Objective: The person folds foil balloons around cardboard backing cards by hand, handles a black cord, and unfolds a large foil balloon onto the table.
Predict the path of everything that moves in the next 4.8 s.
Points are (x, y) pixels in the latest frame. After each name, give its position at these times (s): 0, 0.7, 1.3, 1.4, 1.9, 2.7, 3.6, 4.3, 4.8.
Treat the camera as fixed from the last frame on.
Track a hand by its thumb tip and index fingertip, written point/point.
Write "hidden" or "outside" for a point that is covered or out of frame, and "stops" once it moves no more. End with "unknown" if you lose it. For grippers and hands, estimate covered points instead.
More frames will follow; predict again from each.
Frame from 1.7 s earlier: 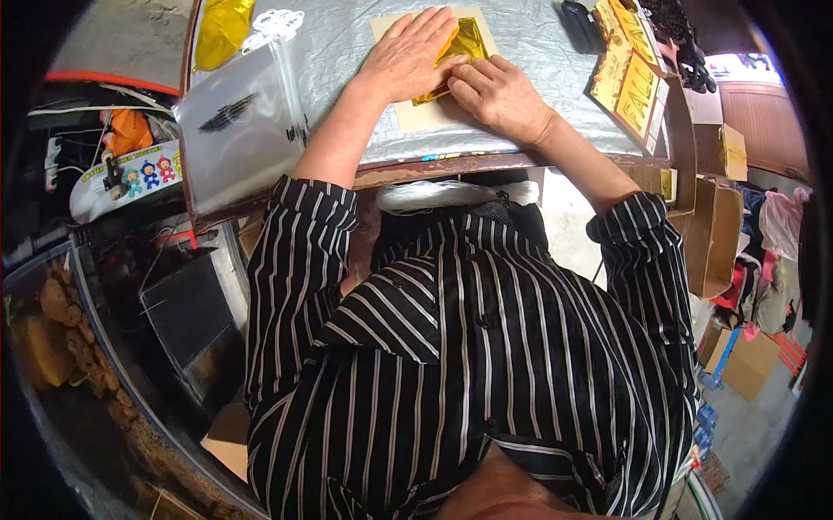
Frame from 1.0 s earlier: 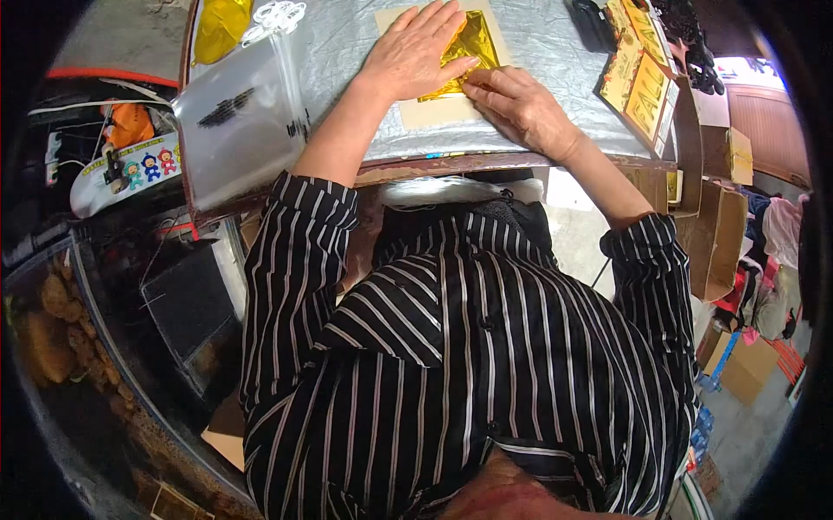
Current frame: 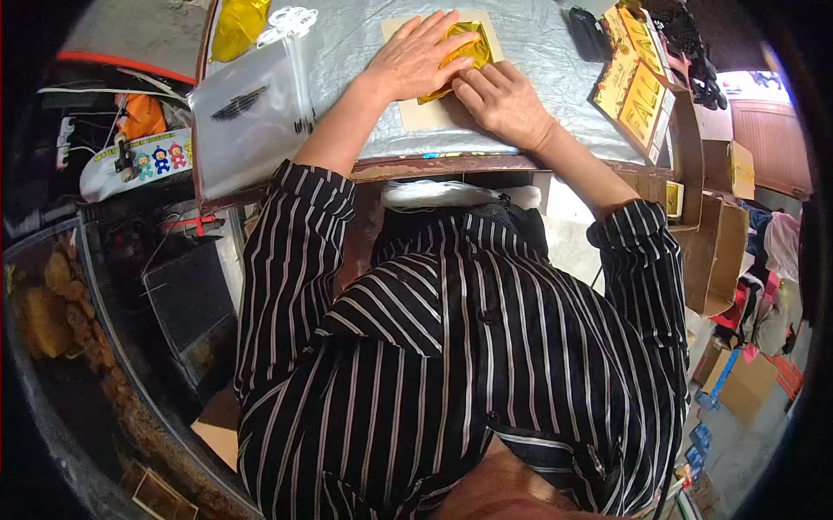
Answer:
folded gold foil balloon: (450, 60) (451, 61) (453, 61) (455, 61) (463, 62) (464, 61) (508, 41) (567, 43) (573, 76)
cardboard backing card: (442, 68) (442, 68) (442, 68) (442, 68) (442, 68) (451, 67) (496, 49) (555, 48) (555, 83)
left hand: (466, 60)/(475, 32) (468, 63)/(474, 31) (471, 72)/(474, 30) (475, 80)/(474, 26) (476, 83)/(474, 26) (479, 84)/(465, 17) (433, 16)/(437, 22) (525, 5)/(522, 10) outside
right hand: (471, 101)/(460, 82) (478, 110)/(461, 90) (503, 115)/(482, 94) (503, 116)/(484, 97) (497, 79)/(493, 52) (481, 56)/(496, 68) (543, 56)/(533, 58) (593, 70)/(579, 60) (605, 97)/(598, 96)

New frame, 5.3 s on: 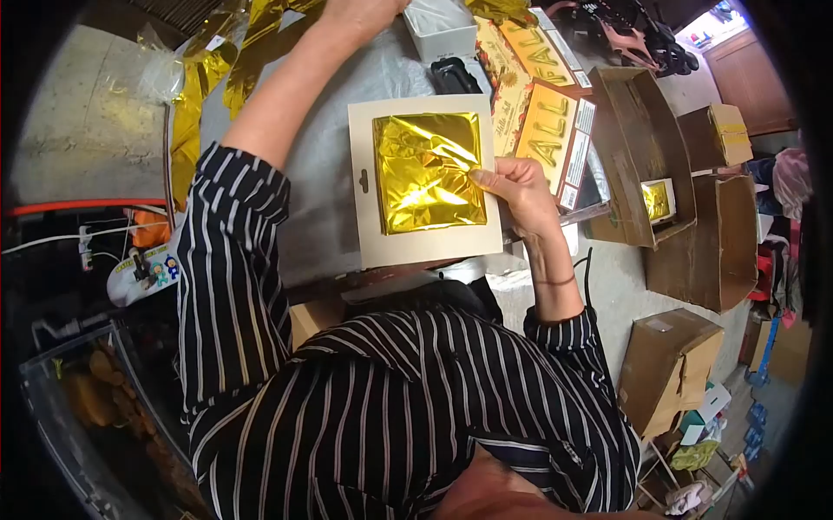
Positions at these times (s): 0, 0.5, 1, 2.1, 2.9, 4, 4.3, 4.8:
folded gold foil balloon: (429, 172) (400, 210) (384, 212) (342, 218) (382, 197) (363, 187) (359, 186) (348, 189)
cardboard backing card: (424, 181) (398, 215) (386, 219) (347, 222) (390, 201) (370, 187) (366, 187) (358, 192)
clear plastic bag: hidden hidden hidden (202, 283) (291, 214) (295, 218) (298, 215) (296, 223)
thin white straw: (404, 72) (383, 150) hidden hidden hidden hidden hidden hidden
left hand: (400, 9)/(393, 10) (347, 158)/(345, 147) (260, 286)/(254, 272) (205, 227)/(191, 220) (302, 217)/(295, 217) (314, 221)/(311, 218) stops
right hand: (474, 176)/(467, 177) (444, 211)/(437, 211) (426, 220)/(415, 217) (378, 222)/(370, 218) (416, 187)/(414, 191) (391, 177)/(402, 187) (388, 174)/(394, 182) (375, 181)/(382, 187)

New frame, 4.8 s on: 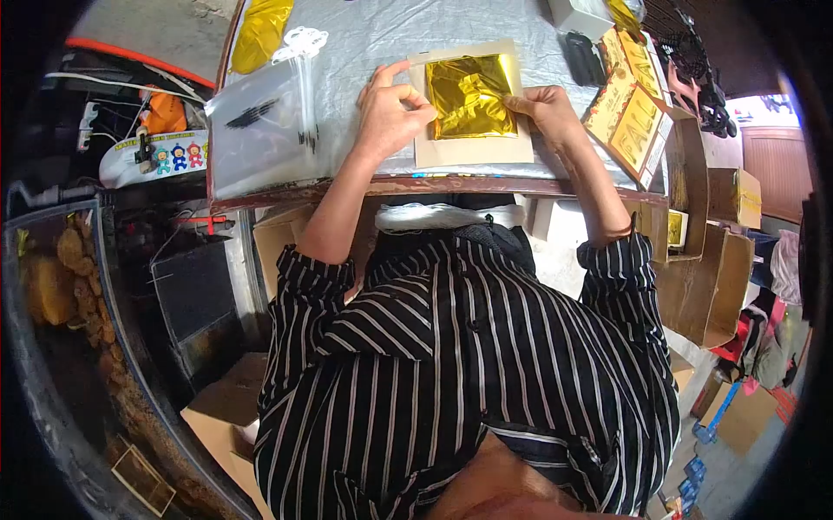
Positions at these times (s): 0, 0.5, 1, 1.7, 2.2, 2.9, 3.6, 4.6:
folded gold foil balloon: (470, 96) (461, 99) (445, 101) (451, 70) (447, 75) (468, 64) (462, 71) (460, 93)
cardboard backing card: (470, 105) (459, 105) (442, 109) (438, 77) (436, 75) (463, 68) (448, 74) (442, 96)
clear plastic bag: (406, 107) (403, 112) (399, 116) (400, 70) (390, 70) (426, 59) (429, 64) (437, 89)
left hand: (427, 110)/(422, 107) (423, 117)/(418, 118) (437, 122)/(412, 76) (342, 71)/(371, 46) (424, 83)/(458, 62) (374, 63)/(423, 37) (443, 63)/(495, 66) (398, 66)/(452, 48)
right hand: (503, 99)/(504, 107) (495, 98)/(496, 109) (477, 104)/(477, 112) (495, 92)/(483, 87) (489, 96)/(484, 84) (505, 91)/(506, 83) (503, 89)/(501, 99) (499, 107)/(507, 129)

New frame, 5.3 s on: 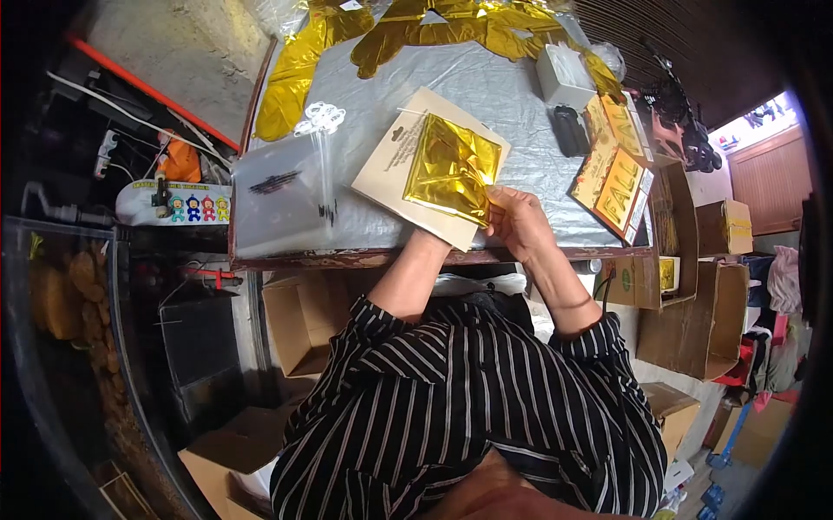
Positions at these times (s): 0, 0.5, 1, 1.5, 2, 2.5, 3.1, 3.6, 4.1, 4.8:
folded gold foil balloon: (454, 169) (471, 160) (467, 158) (453, 153) (482, 161) (477, 174) (463, 195) (444, 199) (450, 179) (456, 176)
cardboard backing card: (431, 168) (455, 156) (447, 156) (437, 154) (470, 163) (473, 174) (464, 190) (436, 191) (426, 175) (423, 167)
clear plastic bag: (436, 164) (459, 157) (455, 158) (445, 154) (475, 162) (477, 173) (466, 190) (440, 191) (435, 175) (437, 167)
left hand: (440, 154)/(477, 155) (410, 145)/(450, 124) (463, 171)/(498, 174) (458, 169)/(488, 173) (367, 135)/(422, 127) (409, 153)/(437, 143) (420, 200)/(426, 175) (411, 208)/(417, 188) (380, 160)/(399, 162) (467, 221)/(476, 174)
right hand: (488, 187)/(481, 199) (506, 182)/(498, 193) (505, 178)/(498, 195) (490, 173)/(487, 190) (520, 177)/(517, 189) (519, 195)/(517, 202) (499, 223)/(500, 229) (483, 207)/(492, 218) (485, 184)/(481, 192) (491, 145)/(489, 126)

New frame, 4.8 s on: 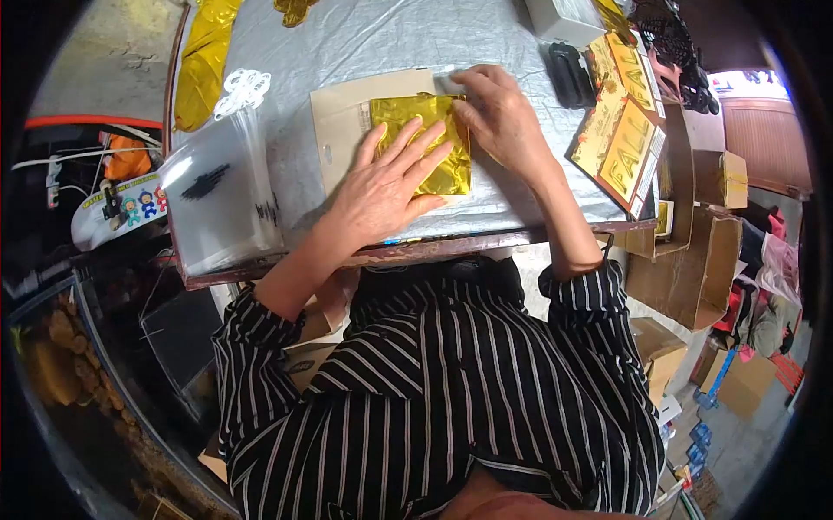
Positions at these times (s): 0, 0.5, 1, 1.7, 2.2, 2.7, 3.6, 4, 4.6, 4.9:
folded gold foil balloon: (420, 146) (405, 161) (421, 160) (427, 170) (428, 170) (426, 169) (426, 169) (424, 169) (416, 165) (407, 163)
cardboard backing card: (377, 138) (377, 138) (377, 138) (377, 138) (377, 138) (377, 138) (377, 138) (377, 138) (377, 138) (364, 158)
clear plastic bag: (394, 138) (384, 149) (387, 151) (387, 154) (385, 154) (386, 155) (384, 156) (381, 158) (385, 161) (378, 160)
left hand: (439, 203)/(448, 143) (408, 205)/(413, 139) (406, 203)/(407, 129) (422, 132)/(434, 113) (435, 126)/(432, 114) (432, 125)/(432, 118) (441, 120)/(437, 114) (438, 119)/(425, 103) (389, 108)/(392, 78) (378, 136)/(374, 93)
right hand: (467, 101)/(464, 75) (448, 140)/(451, 122) (464, 128)/(469, 123) (454, 120)/(458, 116) (455, 114)/(461, 112) (448, 121)/(459, 115) (467, 124)/(463, 121) (455, 172)/(457, 188) (455, 171)/(456, 177) (445, 168)/(447, 172)

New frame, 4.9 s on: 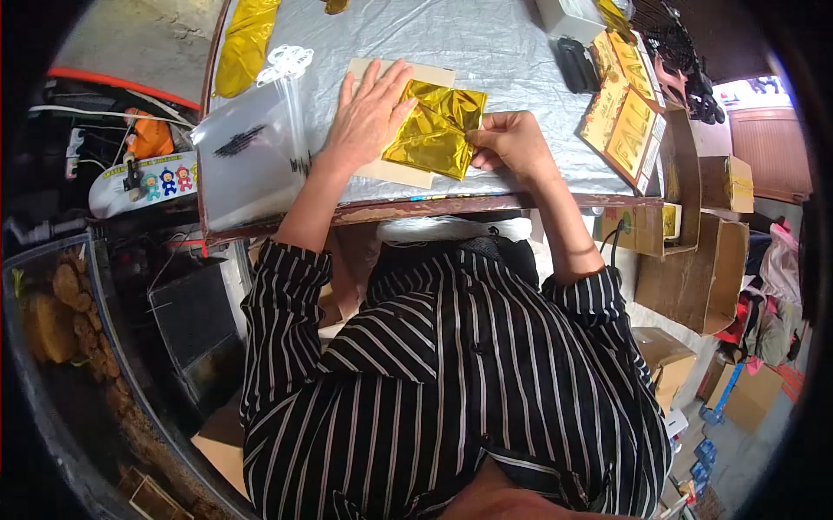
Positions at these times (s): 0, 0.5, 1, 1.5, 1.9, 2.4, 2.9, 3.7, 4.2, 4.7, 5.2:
folded gold foil balloon: (435, 129) (426, 125) (419, 129) (401, 122) (376, 124) (371, 123) (396, 116) (445, 128) (452, 112) (451, 137) (468, 143)
cardboard backing card: (396, 123) (398, 121) (390, 124) (385, 122) (383, 124) (382, 126) (405, 113) (443, 110) (439, 98) (445, 123) (460, 130)
clear plastic bag: (409, 125) (406, 122) (399, 124) (392, 122) (386, 124) (385, 126) (408, 112) (446, 108) (440, 93) (444, 115) (460, 122)
left hand: (410, 104)/(408, 68) (402, 93)/(384, 59) (377, 91)/(379, 65) (334, 94)/(337, 66) (326, 95)/(326, 68) (338, 91)/(338, 73) (416, 46)/(413, 45) (436, 61)/(435, 55) (388, 66)/(389, 59) (388, 81)/(396, 69) (394, 65)/(417, 60)
right hand: (469, 134)/(470, 138) (462, 128)/(464, 132) (455, 128)/(456, 131) (439, 118)/(436, 123) (411, 117)/(409, 123) (416, 107)/(412, 121) (469, 110)/(470, 115) (463, 69)/(458, 67) (499, 63)/(490, 62) (506, 89)/(498, 89) (529, 61)/(520, 53)

